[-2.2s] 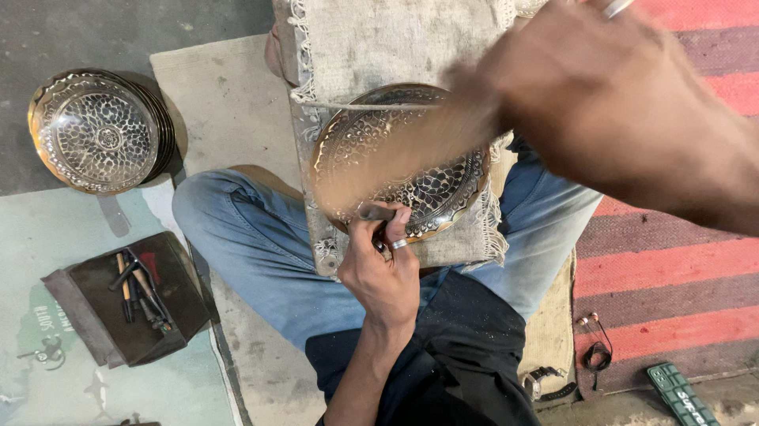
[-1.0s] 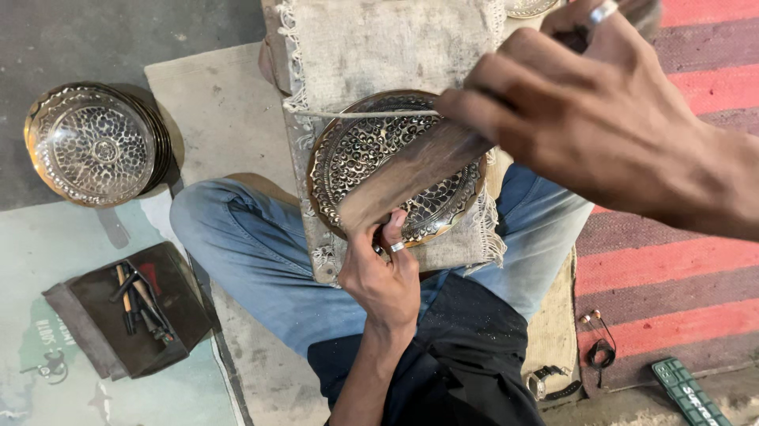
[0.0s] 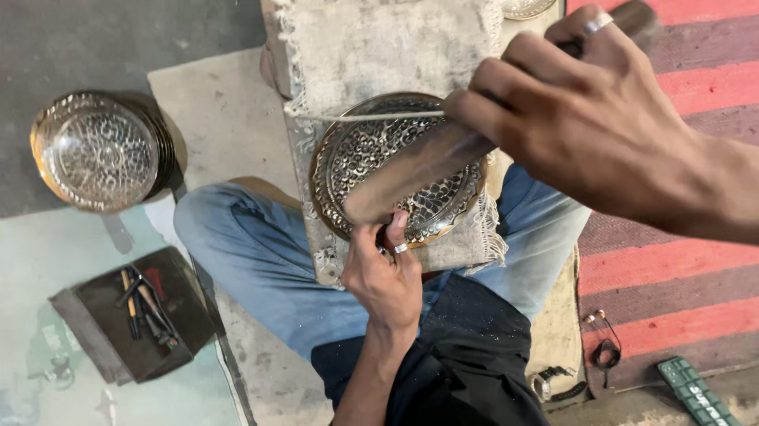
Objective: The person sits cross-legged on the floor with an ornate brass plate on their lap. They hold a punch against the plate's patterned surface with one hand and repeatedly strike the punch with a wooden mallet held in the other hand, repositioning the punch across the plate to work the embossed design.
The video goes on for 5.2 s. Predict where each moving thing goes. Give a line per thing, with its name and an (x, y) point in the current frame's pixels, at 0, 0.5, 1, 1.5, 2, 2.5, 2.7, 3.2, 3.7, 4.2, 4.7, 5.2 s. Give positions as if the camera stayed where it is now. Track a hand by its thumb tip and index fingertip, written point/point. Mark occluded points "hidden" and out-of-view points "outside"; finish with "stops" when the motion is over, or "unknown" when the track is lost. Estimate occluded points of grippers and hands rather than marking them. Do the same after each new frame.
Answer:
wooden mallet: (467, 140) (494, 55) (546, 103) (638, 244) (570, 206) (539, 222) (631, 213) (584, 224) (533, 233) (549, 231) (559, 236) (701, 162)
metal punch: (382, 237) (320, 241) (361, 216) (447, 212) (447, 213) (448, 216) (447, 217) (448, 216) (446, 217) (446, 219) (444, 218) (389, 195)
left hand: (401, 218)/(386, 214) (349, 231)/(326, 228) (390, 214)/(377, 197) (408, 216)/(469, 202) (403, 202)/(456, 199) (405, 199)/(455, 204) (407, 202)/(455, 203) (404, 201)/(452, 208) (407, 204)/(456, 205) (404, 203)/(452, 207) (401, 203)/(451, 210) (418, 209)/(395, 172)
right hand: (508, 119)/(472, 93) (539, 91)/(532, 30) (563, 152)/(571, 73) (557, 245)/(591, 223) (538, 235)/(556, 231) (552, 242)/(562, 238) (537, 237)/(551, 232) (542, 230)/(552, 227) (540, 241)/(546, 231) (537, 246)/(535, 233) (533, 234)/(545, 231) (641, 175)/(677, 134)

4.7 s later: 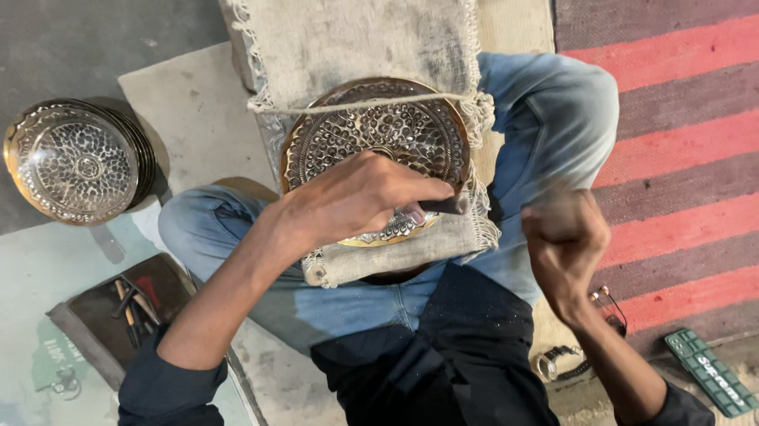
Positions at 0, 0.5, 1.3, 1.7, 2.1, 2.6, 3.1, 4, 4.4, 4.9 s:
wooden mallet: (557, 215) (701, 129) (525, 95) (535, 89) (534, 95) (515, 129) (608, 47) (573, 90) (551, 128) (569, 98)
metal punch: (436, 206) (375, 186) (388, 192) (388, 191) (389, 193) (390, 196) (386, 191) (417, 184) (412, 183) (418, 184)
left hand: (392, 193)/(444, 196) (406, 199)/(380, 162) (388, 202)/(384, 174) (387, 206)/(384, 172) (389, 200)/(384, 174) (389, 207)/(387, 178) (387, 201)/(385, 174) (398, 201)/(419, 166) (411, 191)/(412, 169) (410, 193)/(417, 169)
right hand: (531, 215)/(542, 211) (639, 147)/(675, 101) (574, 94)/(533, 47) (594, 101)/(565, 73) (587, 126)/(572, 87) (569, 120)/(545, 81) (555, 109)/(580, 57) (583, 112)/(605, 46) (588, 142)/(589, 96) (565, 133)/(599, 47)

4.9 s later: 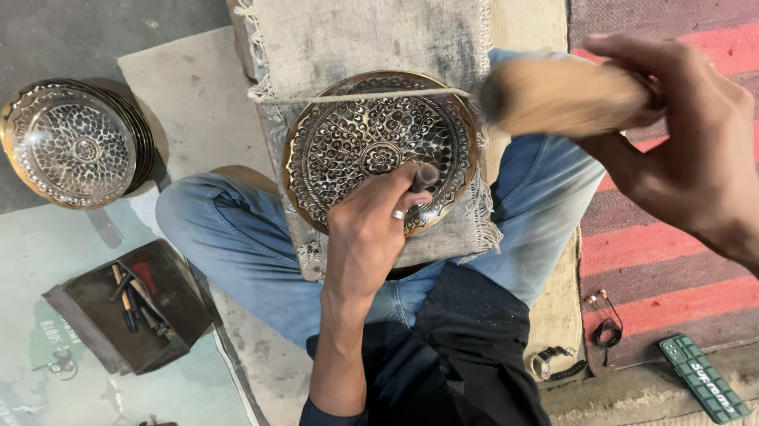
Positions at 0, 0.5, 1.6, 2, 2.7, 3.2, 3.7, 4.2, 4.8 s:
wooden mallet: (581, 98) (538, 122) (537, 120) (538, 120) (579, 140) (612, 115) (575, 136) (542, 155) (572, 137)
metal punch: (421, 180) (416, 184) (419, 177) (421, 175) (439, 182) stops
right hand: (574, 134)/(616, 47) (578, 118)/(563, 67) (562, 131)/(567, 83) (562, 135)/(565, 107) (567, 164)/(597, 122) (571, 149)/(606, 106) (572, 158)/(575, 126) (558, 165)/(564, 139) (549, 163)/(559, 135)

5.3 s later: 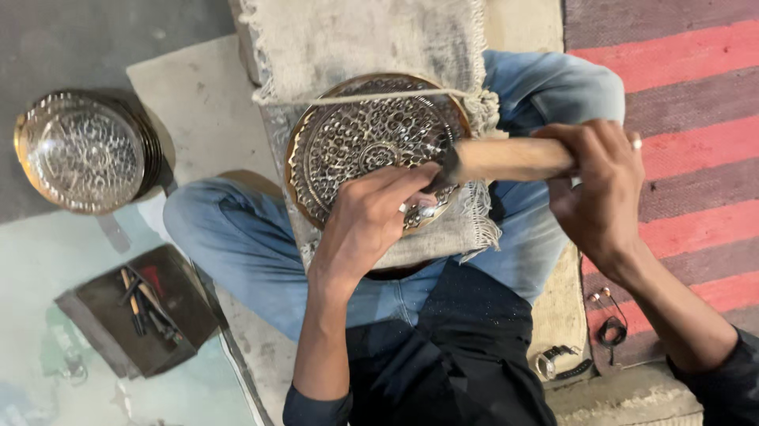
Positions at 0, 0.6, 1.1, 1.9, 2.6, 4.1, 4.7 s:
wooden mallet: (534, 159) (649, 53) (551, 73) (548, 73) (528, 120) (544, 85) (525, 118)
metal punch: (436, 182) (399, 176) (406, 177) (406, 177) (409, 183) (403, 177) (403, 177)
left hand: (406, 194)/(433, 163) (409, 186)/(403, 162) (402, 189)/(402, 160) (400, 190)/(403, 161) (401, 193)/(407, 159) (392, 195)/(397, 161) (393, 194)/(397, 164)
right hand: (546, 166)/(551, 142) (584, 122)/(619, 61) (582, 91)/(578, 32) (568, 121)/(547, 73) (560, 127)/(558, 77) (585, 79)/(567, 38) (563, 122)/(551, 70)

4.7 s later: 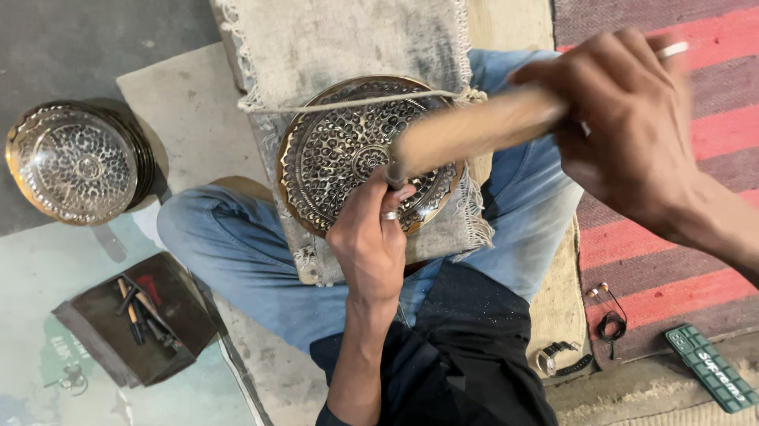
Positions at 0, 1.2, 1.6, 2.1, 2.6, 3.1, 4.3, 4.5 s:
wooden mallet: (516, 116) (552, 87) (554, 89) (605, 50) (543, 85) (548, 96) (530, 101) (523, 107)
right hand: (554, 119)/(540, 67) (556, 124)/(533, 91) (554, 125)/(533, 91) (541, 111)/(573, 48) (546, 127)/(567, 65) (572, 119)/(550, 82) (533, 126)/(553, 81) (537, 124)/(555, 78)

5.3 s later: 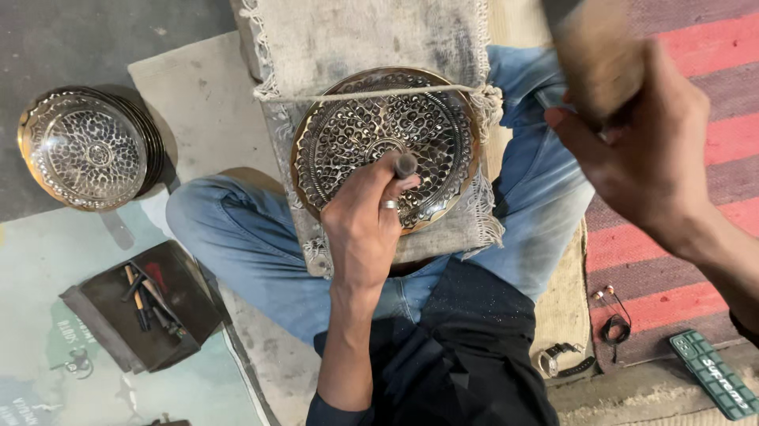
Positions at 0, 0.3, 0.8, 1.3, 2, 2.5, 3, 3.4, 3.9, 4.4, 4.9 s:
wooden mallet: (599, 59) (666, 47) (653, 66) (570, 126) (579, 105) (544, 129) (538, 126) (536, 132) (579, 117) (654, 114) (671, 126)
metal punch: (404, 168) (408, 166) (402, 167) (426, 171) (428, 166) (426, 169) (429, 167) (429, 166) (440, 169) (439, 170) (405, 167)
left hand: (398, 174)/(403, 154) (397, 176)/(404, 151) (399, 179)/(404, 148) (395, 177)/(417, 149) (383, 179)/(416, 144) (391, 182)/(417, 148) (389, 174)/(419, 147) (382, 183)/(413, 148) (397, 170)/(428, 147) (393, 176)/(426, 148) (398, 173)/(416, 137)
right hand: (558, 116)/(599, 82) (566, 104)/(603, 67) (579, 141)/(624, 60) (592, 133)/(593, 69) (542, 130)/(554, 81) (544, 138)/(540, 95) (529, 137)/(544, 103) (524, 139)/(546, 108) (555, 135)/(588, 84) (563, 129)/(570, 77) (571, 160)/(612, 113)

